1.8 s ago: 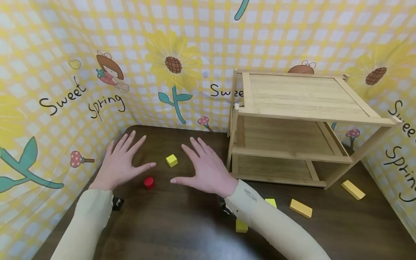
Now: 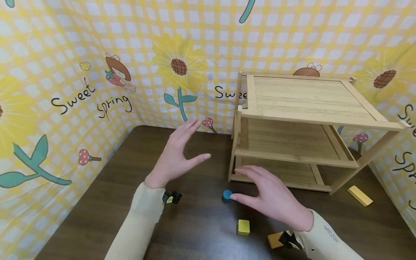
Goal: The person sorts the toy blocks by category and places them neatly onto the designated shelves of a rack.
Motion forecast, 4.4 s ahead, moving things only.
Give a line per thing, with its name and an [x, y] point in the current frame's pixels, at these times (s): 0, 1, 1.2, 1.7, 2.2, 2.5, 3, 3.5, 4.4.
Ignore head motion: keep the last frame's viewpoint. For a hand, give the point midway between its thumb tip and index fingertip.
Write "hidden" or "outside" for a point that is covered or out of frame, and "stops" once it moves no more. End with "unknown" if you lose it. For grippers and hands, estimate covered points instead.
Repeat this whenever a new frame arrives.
left hand: [199, 140] [236, 130] [239, 130] [235, 127] [232, 127] stops
right hand: [226, 182] [252, 180] [260, 178] [273, 175] [284, 173] [297, 173] [312, 177] [319, 182] [339, 184]

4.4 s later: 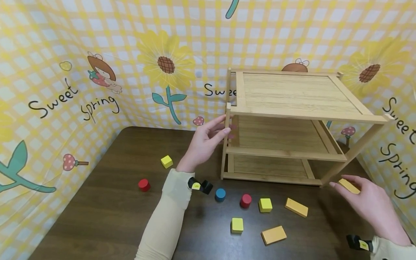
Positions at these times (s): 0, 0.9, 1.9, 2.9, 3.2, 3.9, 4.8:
orange rectangular block: [349, 186] [349, 187] [348, 187] [347, 186] [346, 185] [348, 177] [363, 164]
right hand: [328, 178] [340, 182] [342, 186] [342, 185] [341, 185] [343, 177] [358, 167]

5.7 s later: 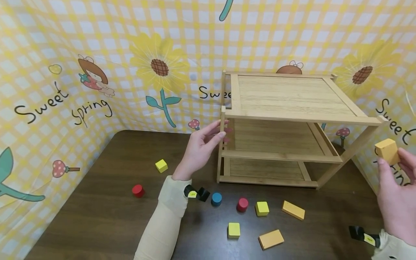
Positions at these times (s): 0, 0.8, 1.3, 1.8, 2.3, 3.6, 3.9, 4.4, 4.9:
orange rectangular block: [387, 152] [371, 143] [353, 138] [334, 133] [322, 130] [307, 129] [301, 127] [292, 116] [280, 106]
right hand: [382, 154] [367, 146] [348, 140] [329, 135] [317, 133] [304, 131] [297, 130] [288, 119] [275, 109]

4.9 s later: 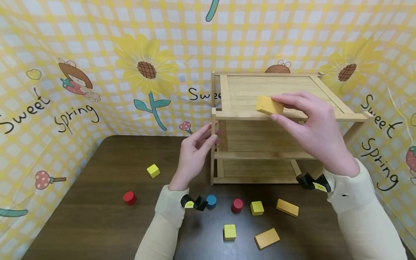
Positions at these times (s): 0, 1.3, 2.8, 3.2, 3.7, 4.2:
orange rectangular block: [270, 106] [254, 101] [251, 106] stops
right hand: [264, 109] [248, 102] [248, 97] [258, 101] [267, 114] [273, 128]

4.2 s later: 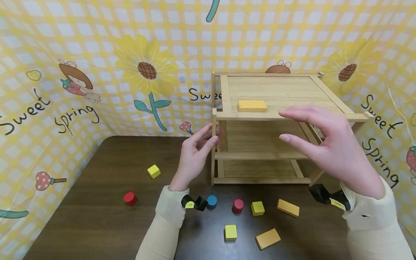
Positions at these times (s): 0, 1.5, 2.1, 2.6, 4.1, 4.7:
right hand: [274, 128] [281, 155] [280, 164] [273, 174] [271, 195] [273, 205]

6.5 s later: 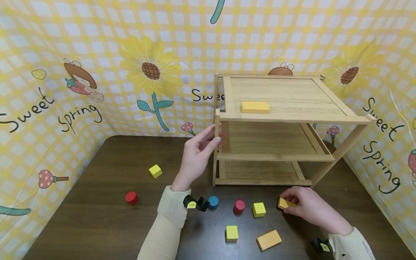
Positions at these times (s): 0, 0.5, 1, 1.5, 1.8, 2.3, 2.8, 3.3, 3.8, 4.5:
orange rectangular block: [287, 205] [287, 201] [286, 195] [286, 191] [286, 188] [286, 183] [286, 176] [286, 171] stops
right hand: [274, 204] [273, 197] [274, 193] [273, 189] [274, 186] [274, 182] [274, 175] [276, 171] stops

